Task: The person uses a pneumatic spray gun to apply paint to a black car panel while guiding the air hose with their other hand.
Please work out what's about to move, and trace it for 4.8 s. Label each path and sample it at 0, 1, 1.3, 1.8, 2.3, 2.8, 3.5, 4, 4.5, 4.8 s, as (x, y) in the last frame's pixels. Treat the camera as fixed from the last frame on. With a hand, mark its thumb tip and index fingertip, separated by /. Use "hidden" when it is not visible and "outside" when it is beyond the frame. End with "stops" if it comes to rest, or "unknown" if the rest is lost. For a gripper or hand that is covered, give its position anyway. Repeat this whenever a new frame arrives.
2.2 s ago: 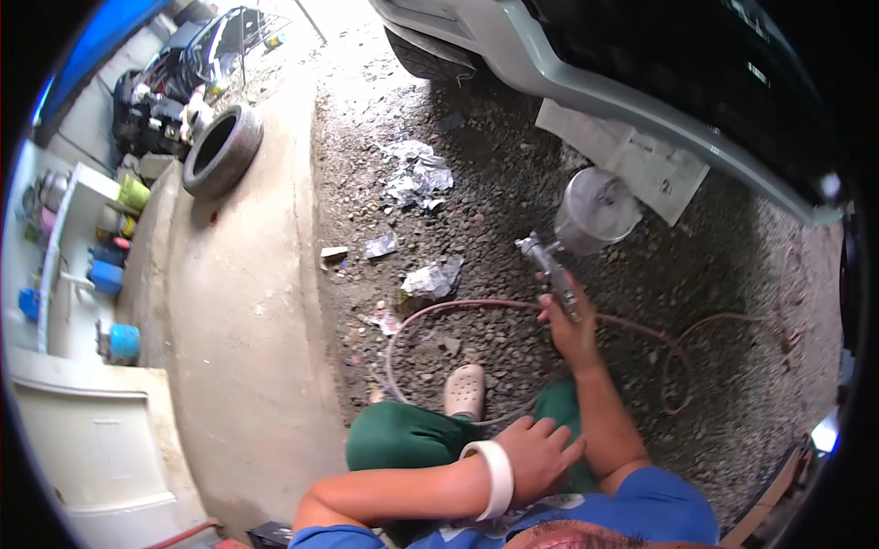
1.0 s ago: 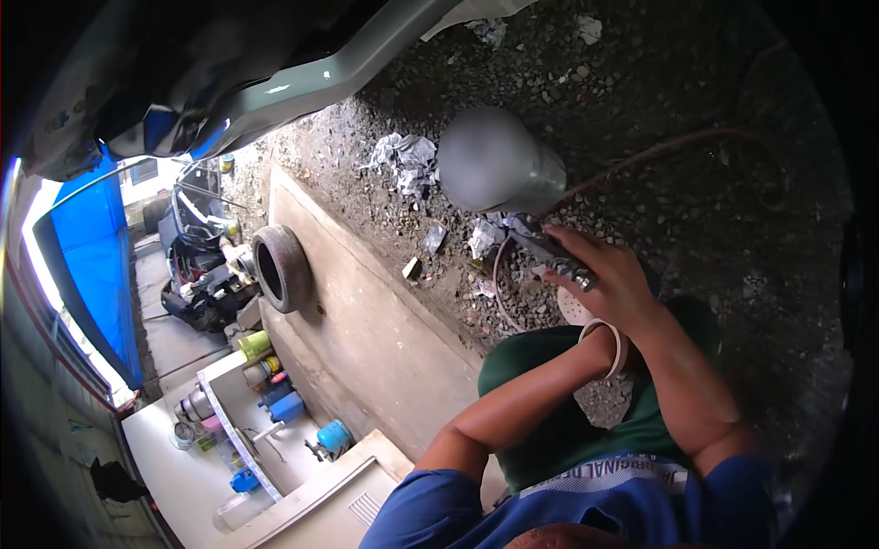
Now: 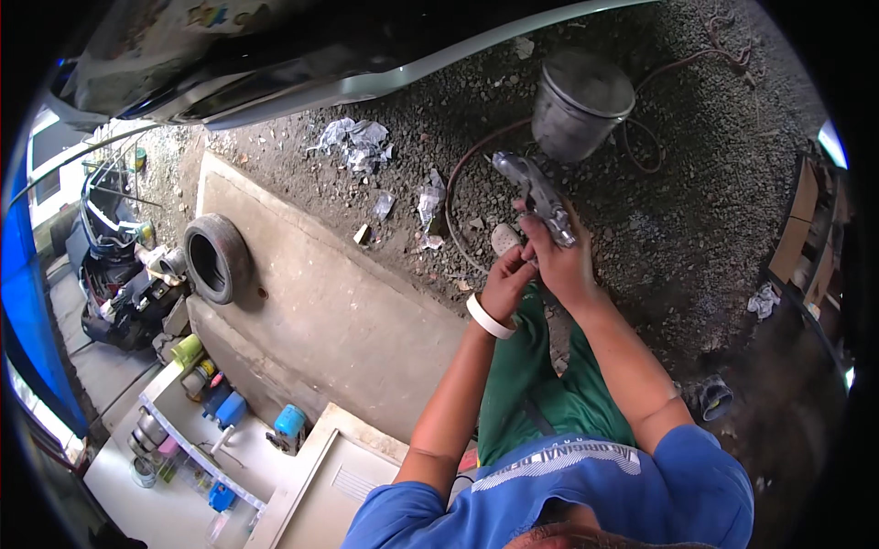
metal spray gun with paint cup: (538, 189) (842, 251) (838, 248) hidden hidden (724, 20) (694, 3) hidden outside hidden
long pink air hose: (459, 242) (570, 286) (608, 274) (698, 182) (695, 147) (667, 104) (662, 137) (669, 101) (700, 120) (703, 111)
left hand: (534, 265)/(542, 252) (506, 293)/(497, 288) (573, 283)/(557, 278) (717, 201)/(701, 211) (715, 160)/(707, 173) (689, 123)/(684, 129) (712, 149)/(702, 152) (720, 126)/(709, 123) (725, 126)/(718, 124) (728, 123)/(721, 122)
right hand: (529, 218)/(531, 197) (833, 261)/(829, 242) (833, 258)/(836, 242) unknown

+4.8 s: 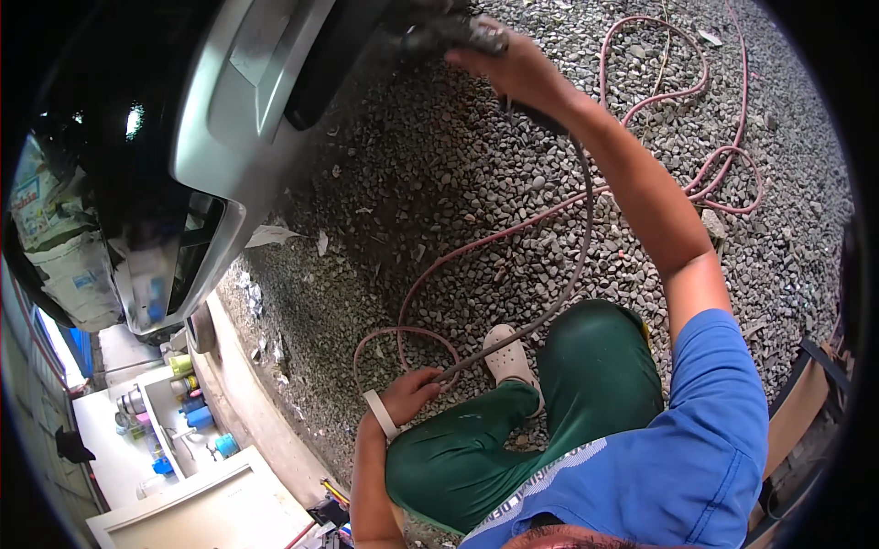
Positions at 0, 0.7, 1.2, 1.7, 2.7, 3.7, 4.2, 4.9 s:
metal spray gun with paint cup: (446, 34) (429, 49) outside (466, 18) (375, 154) outside outside outside
long pink air hose: (547, 314) (537, 346) (555, 293) (569, 257) (515, 360) (544, 305) (537, 306) (550, 272)
left hand: (438, 388)/(442, 379) (442, 388)/(447, 380) (444, 379)/(447, 369) (451, 365)/(455, 355) (427, 401)/(430, 395) (433, 376)/(436, 369) (430, 374)/(431, 367) (439, 365)/(440, 353)
right hand: (448, 59)/(458, 46) (430, 82)/(444, 75) outside outside (368, 187)/(374, 179) (431, 35)/(449, 14) outside outside

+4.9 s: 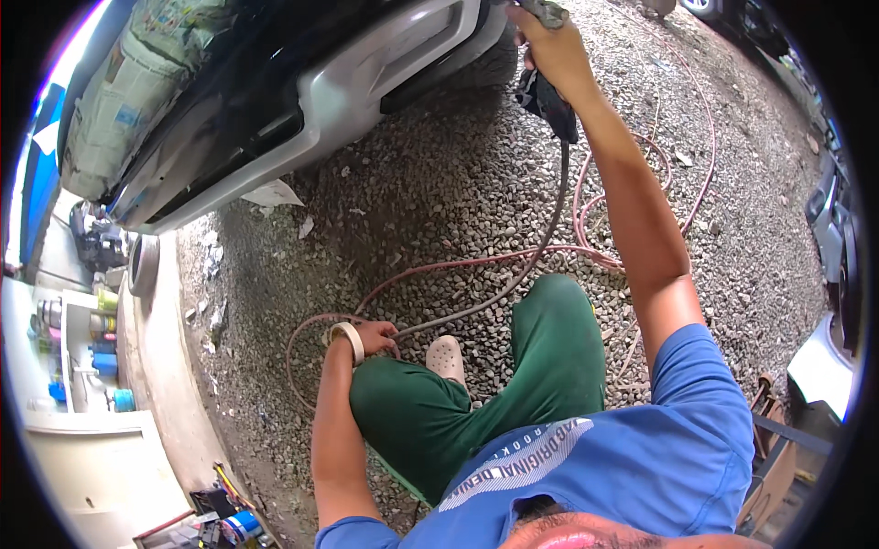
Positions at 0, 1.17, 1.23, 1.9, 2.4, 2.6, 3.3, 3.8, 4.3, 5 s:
metal spray gun with paint cup: (541, 12) (560, 19) (553, 28) (462, 115) (452, 117) (473, 90) (405, 142) (424, 178) (366, 156) (387, 109)
long pink air hose: (505, 291) (516, 295) (517, 295) (497, 323) (503, 307) (499, 308) (498, 310) (477, 346) (472, 330) (497, 351)
left hand: (394, 345)/(396, 337) (396, 347)/(398, 339) (396, 347)/(397, 339) (390, 351)/(393, 344) (395, 346)/(397, 340) (395, 345)/(397, 338) (399, 345)/(402, 339) (390, 350)/(393, 341) (401, 353)/(407, 348) (419, 402)/(423, 397)
right hand: (514, 9)/(516, 21) (540, 31)/(549, 44) (531, 44)/(546, 52) (450, 145)/(455, 126) (450, 144)/(456, 116) (460, 123)/(471, 104) (416, 170)/(424, 131) (417, 202)/(425, 179) (377, 192)/(370, 141) (403, 121)/(393, 89)

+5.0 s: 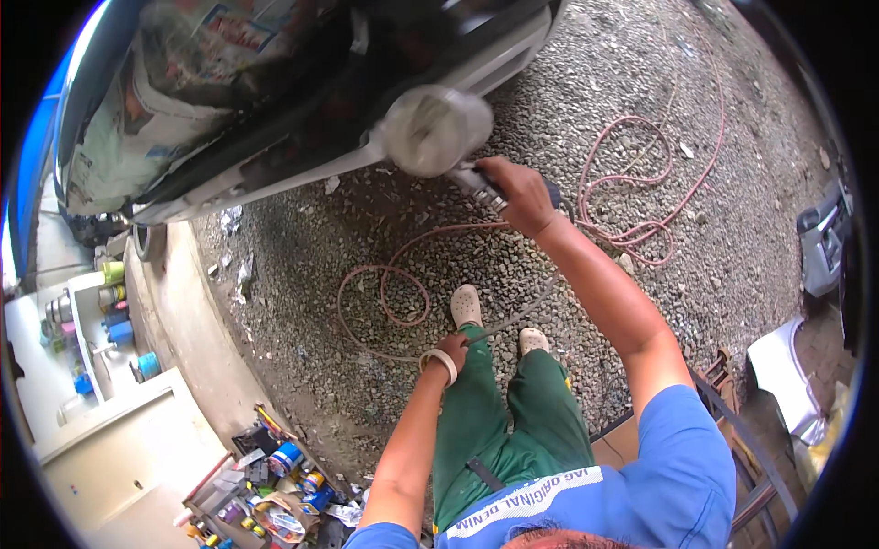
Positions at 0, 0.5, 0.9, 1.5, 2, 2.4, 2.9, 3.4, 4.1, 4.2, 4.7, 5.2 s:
metal spray gun with paint cup: (470, 178) (659, 60) (508, 103) (603, 8) outside outside outside outside outside outside hidden hidden
long pink air hose: (516, 316) (576, 336) (561, 397) (625, 370) (664, 311) (655, 333) (663, 324) (681, 315) (683, 313) (693, 295) (700, 280) (704, 273)
left hand: (463, 351)/(464, 346) (466, 398)/(465, 389) (443, 425)/(442, 419) (472, 446)/(464, 442) (526, 454)/(516, 457) (527, 455)/(517, 455) (530, 447)/(519, 451) (532, 446)/(521, 448) (544, 450)/(533, 454) (549, 449)/(539, 454) (573, 453)/(567, 449) (634, 406)/(624, 409)
right hand: (481, 188)/(476, 163) (636, 70)/(645, 74) (500, 138)/(529, 115) (592, 38)/(613, 33) outside (547, 23)/(561, 6) outside outside outside outside outside unknown

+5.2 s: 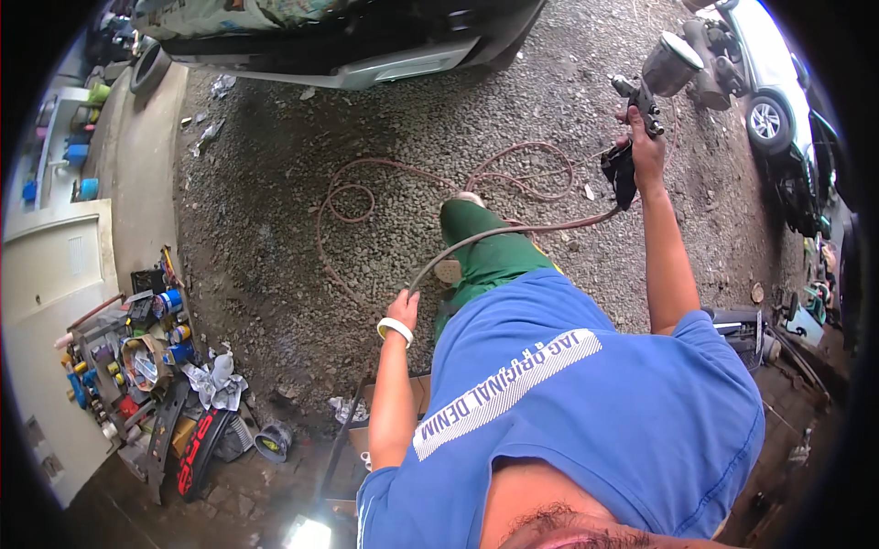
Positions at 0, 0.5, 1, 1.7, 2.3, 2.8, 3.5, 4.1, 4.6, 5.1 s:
metal spray gun with paint cup: (641, 102) (654, 106) (603, 95) (555, 74) (522, 85) (549, 68) (568, 59) (563, 55) (570, 44) (591, 16)
long pink air hose: (505, 229) (567, 210) (608, 215) (592, 201) (594, 202) (598, 198) (605, 205) (605, 210) (613, 201) (624, 179)
left hand: (417, 291)/(412, 296) (498, 260)/(489, 264) (577, 262)/(567, 271) (596, 258)/(581, 251) (600, 256)/(586, 250) (601, 257)/(588, 250) (602, 255)/(590, 250) (593, 263)/(585, 266) (597, 254)/(589, 258) (602, 230)/(594, 233)
right hand: (632, 109)/(624, 107) (648, 122)/(646, 121) (606, 105)/(602, 102) (546, 85)/(547, 80) (521, 97)/(522, 91) (541, 79)/(546, 74) (562, 71)/(565, 69) (560, 65)/(561, 60) (569, 57)/(569, 50) (591, 24)/(592, 19)

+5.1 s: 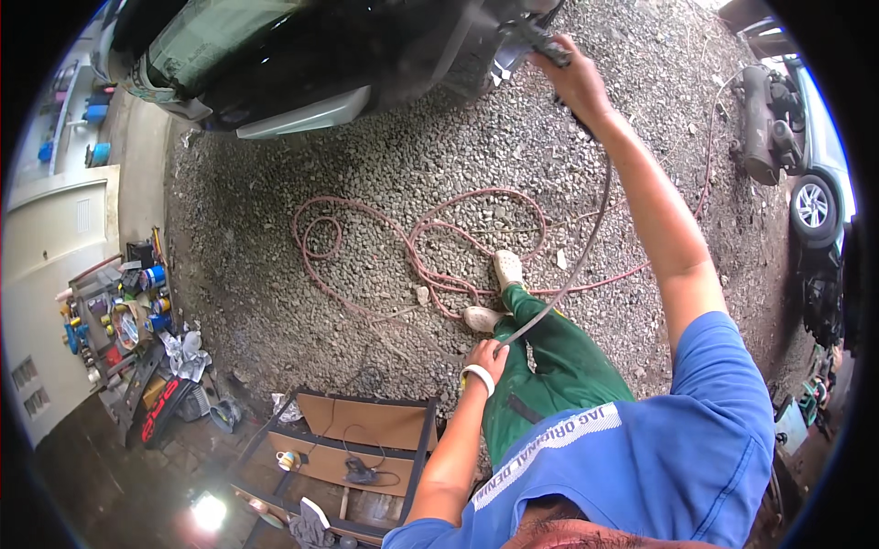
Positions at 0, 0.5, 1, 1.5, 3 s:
metal spray gun with paint cup: (538, 38) (537, 27) (461, 36) (568, 10) (306, 286)
long pink air hose: (569, 284) (582, 275) (563, 287) (582, 281) (494, 348)
left hand: (508, 347)/(499, 345) (508, 346)/(500, 344) (500, 372)/(491, 370) (501, 372)/(493, 371) (459, 413)/(460, 405)
right hand: (532, 54)/(545, 44) (521, 46)/(541, 31) (452, 68)/(466, 57) (541, 32)/(562, 27) (319, 309)/(310, 284)

